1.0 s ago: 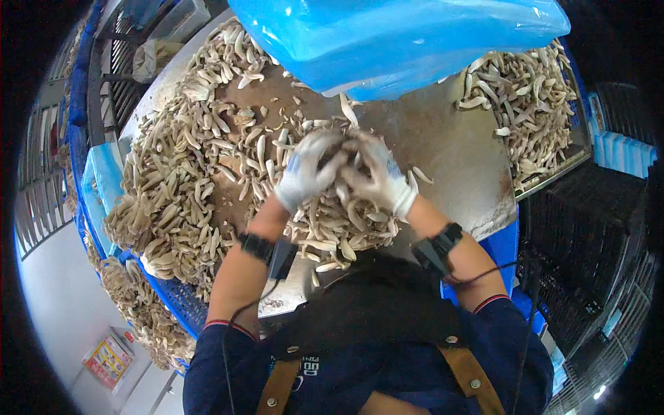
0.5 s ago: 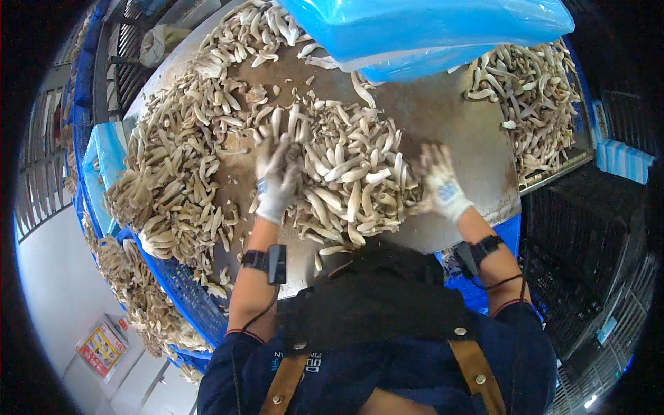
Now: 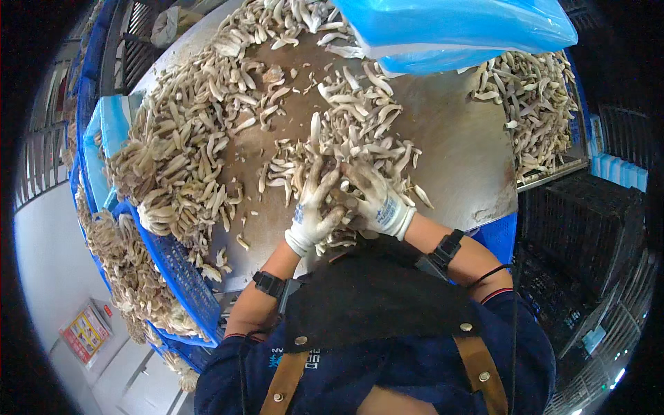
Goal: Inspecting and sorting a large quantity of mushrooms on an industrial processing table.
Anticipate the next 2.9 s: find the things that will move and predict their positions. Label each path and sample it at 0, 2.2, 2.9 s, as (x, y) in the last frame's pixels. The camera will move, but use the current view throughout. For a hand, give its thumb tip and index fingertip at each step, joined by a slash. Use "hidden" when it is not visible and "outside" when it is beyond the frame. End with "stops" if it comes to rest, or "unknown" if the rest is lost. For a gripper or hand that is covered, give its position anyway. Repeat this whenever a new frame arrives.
left hand: (340, 206)/(337, 168) (270, 209)/(252, 197) (315, 237)/(282, 211)
right hand: (352, 209)/(328, 190) (465, 168)/(486, 159) (427, 193)/(440, 184)

